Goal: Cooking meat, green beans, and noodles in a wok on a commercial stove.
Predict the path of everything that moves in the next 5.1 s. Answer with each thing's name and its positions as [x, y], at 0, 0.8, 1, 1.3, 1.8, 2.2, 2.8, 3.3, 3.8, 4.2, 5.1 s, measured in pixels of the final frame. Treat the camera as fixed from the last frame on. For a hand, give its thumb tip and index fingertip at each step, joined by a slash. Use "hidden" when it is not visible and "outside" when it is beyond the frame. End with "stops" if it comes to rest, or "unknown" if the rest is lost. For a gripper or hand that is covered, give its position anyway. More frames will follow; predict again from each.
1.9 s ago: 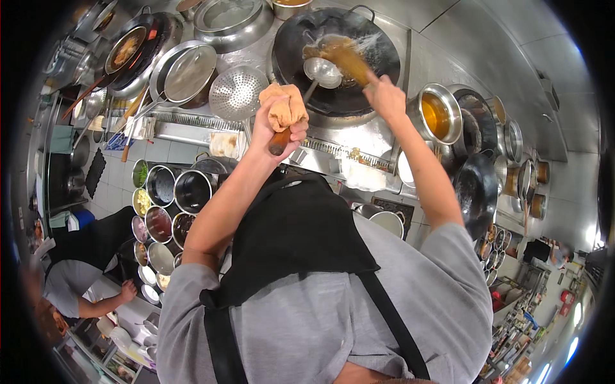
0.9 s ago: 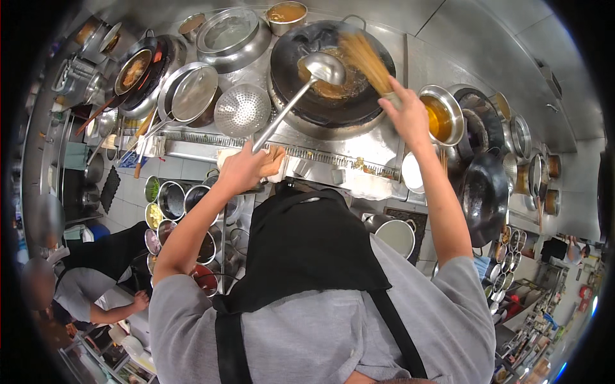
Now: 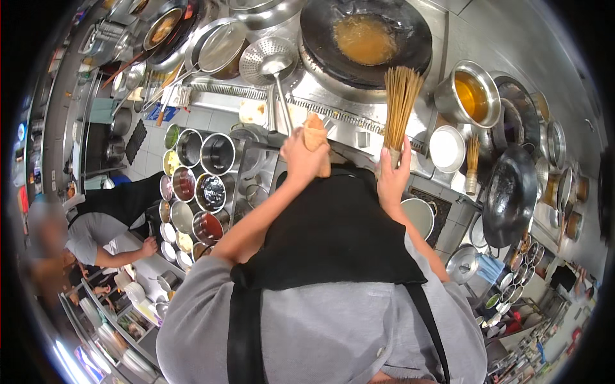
bamboo wok brush: [399, 113] [366, 20] [348, 51] [351, 51] [357, 50] [361, 50] [375, 58] [365, 18] [382, 17] [382, 49] [342, 16]
folded orange cloth: [315, 139] [319, 130] [342, 88] [351, 86] [347, 87] [332, 169] [146, 261] [321, 101] [347, 90] [322, 112] [342, 87]
left hand: [327, 146]/[313, 133] [313, 107]/[319, 113] [336, 75]/[339, 80] [349, 74]/[347, 74] [342, 79]/[343, 84] [332, 187]/[339, 166] [172, 284]/[207, 281] [324, 85]/[331, 93] [347, 81]/[348, 85] [329, 104]/[331, 105] [342, 74]/[347, 81]
right hand: [385, 149]/[401, 135] [372, 34]/[374, 30] [377, 58]/[373, 54] [371, 26]/[375, 25] [365, 35]/[369, 35] [376, 64]/[375, 57] [385, 73]/[382, 70] [375, 36]/[374, 35] [388, 34]/[391, 33] [393, 63]/[393, 59] [354, 35]/[355, 33]

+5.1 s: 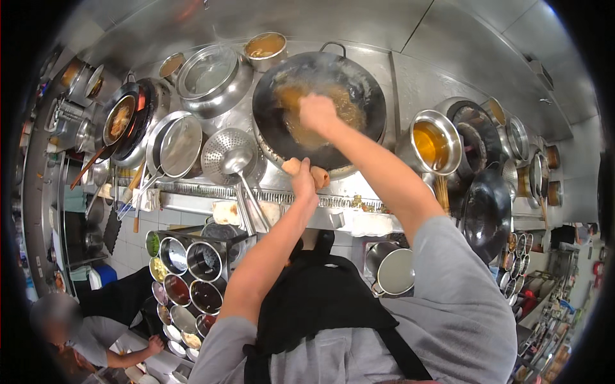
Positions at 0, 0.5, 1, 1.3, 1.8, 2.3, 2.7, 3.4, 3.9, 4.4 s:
large black wok: [319, 109] [318, 110] [312, 126] [326, 118] [363, 90] [327, 112] [319, 112] [314, 110] stops
long steel ladle: [253, 198] [253, 198] [253, 198] [253, 198] [253, 198] [253, 198] [253, 198] [249, 77] [260, 39] [234, 82]
bamboo wok brush: [295, 100] [296, 92] [373, 160] [359, 169] [363, 141] [394, 168] [377, 200] stops
folded orange cloth: [307, 172] [308, 172] [267, 179] [271, 153] [319, 103] [267, 150] [300, 166] [289, 268] [256, 260] [228, 220]
left hand: [305, 159]/[310, 164] [312, 167]/[311, 166] [273, 175]/[270, 171] [281, 148]/[272, 138] [331, 121]/[302, 98] [279, 152]/[256, 139] [301, 162]/[298, 161] [288, 291]/[303, 259] [268, 274]/[267, 245] [232, 226]/[245, 215]
right hand: [309, 116]/[309, 113] [311, 104]/[313, 102] [375, 175]/[377, 155] [361, 185]/[365, 164] [363, 158]/[366, 143] [382, 185]/[392, 173] [281, 248]/[283, 243] [252, 100]/[256, 106] [261, 54]/[252, 55] [239, 102]/[242, 103]

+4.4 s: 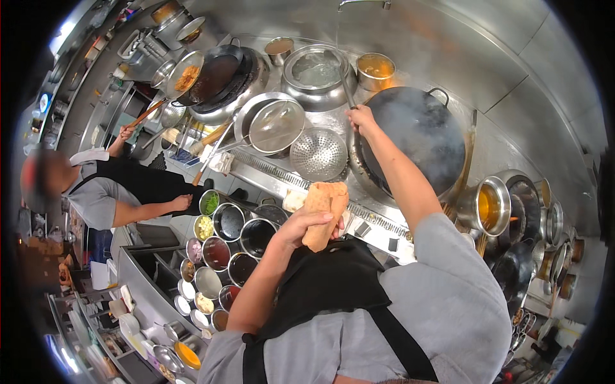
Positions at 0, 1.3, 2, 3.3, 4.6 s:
long steel ladle: [346, 88] [348, 190] [336, 209] stops
bamboo wok brush: [433, 238] [433, 238] [435, 229] [389, 142] [449, 150]
folded orange cloth: [325, 209] [383, 264] [382, 188] [382, 198] [384, 192]
left hand: [330, 216]/[339, 211] [388, 278]/[400, 255] [390, 179]/[386, 183] [389, 192]/[383, 191] [387, 188]/[385, 186]
right hand: [348, 109]/[351, 111] [369, 255]/[369, 248] [422, 241]/[434, 241] [403, 166]/[409, 153] [448, 166]/[450, 159]

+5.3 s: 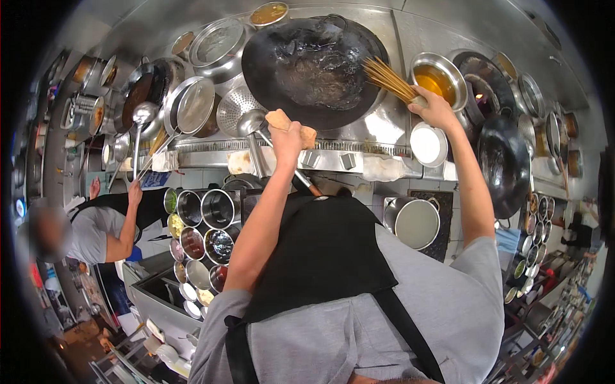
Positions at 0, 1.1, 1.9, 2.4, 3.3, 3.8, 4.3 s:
large black wok: [315, 73] [333, 51] [321, 62] stops
long steel ladle: [269, 142] [269, 142] [269, 142] [269, 142] [266, 121] [265, 108] [249, 41]
bamboo wok brush: [394, 83] [385, 93] [388, 138] stops
folded orange cloth: [291, 128] [281, 94] [310, 135] [250, 227] [304, 370] [304, 371] [253, 375]
small steel bowl: hidden hidden hidden outside outside [292, 379] [227, 373]
bunch of pale noodles: hidden hidden hidden outside outside [292, 378] [228, 373]
left hand: [296, 121]/[281, 117] [294, 99]/[272, 88] [307, 117]/[308, 120] [237, 243]/[234, 221] [296, 370]/[296, 368] [305, 379]/[300, 375] [248, 381]/[251, 379]
right hand: [411, 110]/[411, 90] [377, 119]/[388, 105] [330, 134]/[332, 117] [262, 221]/[245, 209] [317, 167]/[316, 157] [290, 139]/[289, 139] [248, 60]/[250, 61]

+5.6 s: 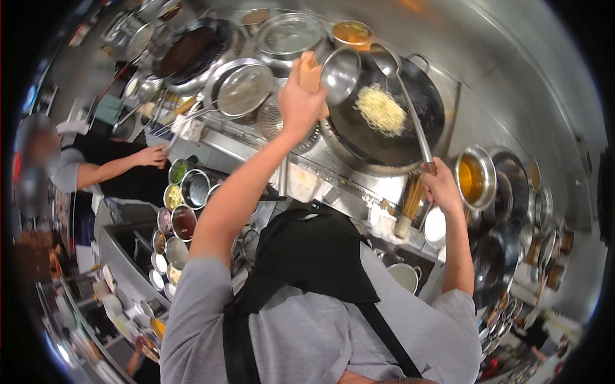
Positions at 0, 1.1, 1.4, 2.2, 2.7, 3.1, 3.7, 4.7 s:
large black wok: [386, 108] [386, 108] [386, 108] [386, 108] [386, 108] [386, 108] [391, 112] [382, 120]
long steel ladle: [407, 102] [339, 71] [393, 136] [403, 155] [311, 169] [311, 175] [312, 184] [312, 184]
folded orange cloth: [310, 77] [233, 381] [235, 373] [269, 262] [301, 241] [289, 179] [354, 143] [262, 255]
small steel bowl: [339, 75] [246, 383] hidden hidden hidden hidden hidden outside
left hand: [323, 88]/[308, 77] [239, 381]/[235, 380] [234, 363]/[233, 361] [282, 272]/[277, 248] [314, 244]/[307, 225] [295, 184]/[288, 171] [357, 135]/[358, 137] [237, 249]/[249, 231]
right hand: [423, 175]/[422, 168] [368, 85]/[377, 91] [403, 165]/[408, 171] [395, 195]/[399, 191] [323, 219]/[326, 217] [325, 218]/[332, 214] [375, 262]/[375, 264] [263, 253]/[263, 244]

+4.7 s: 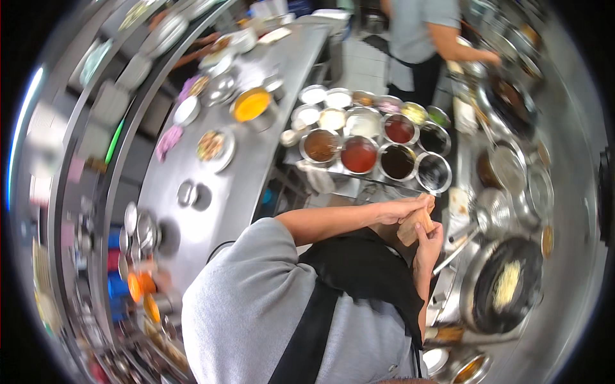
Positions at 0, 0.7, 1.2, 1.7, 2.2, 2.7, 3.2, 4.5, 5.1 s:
folded orange cloth: [416, 222] [365, 203] [405, 215] [522, 214] [489, 274] [488, 285] [488, 286] [378, 204] [324, 206]
left hand: [427, 199]/[430, 204] [375, 197]/[380, 206] [413, 220]/[417, 218] [518, 232]/[528, 220] [480, 277]/[489, 274] [479, 282]/[488, 278] [479, 282]/[487, 280] [385, 201]/[392, 206] [329, 216]/[332, 206]
right hand: [420, 223]/[426, 221] [394, 216]/[399, 212] [356, 314]/[353, 315] [384, 300]/[381, 298] [363, 311]/[358, 311] [341, 320]/[339, 317] [350, 313]/[348, 309] [395, 210]/[399, 202] [429, 269]/[431, 272]

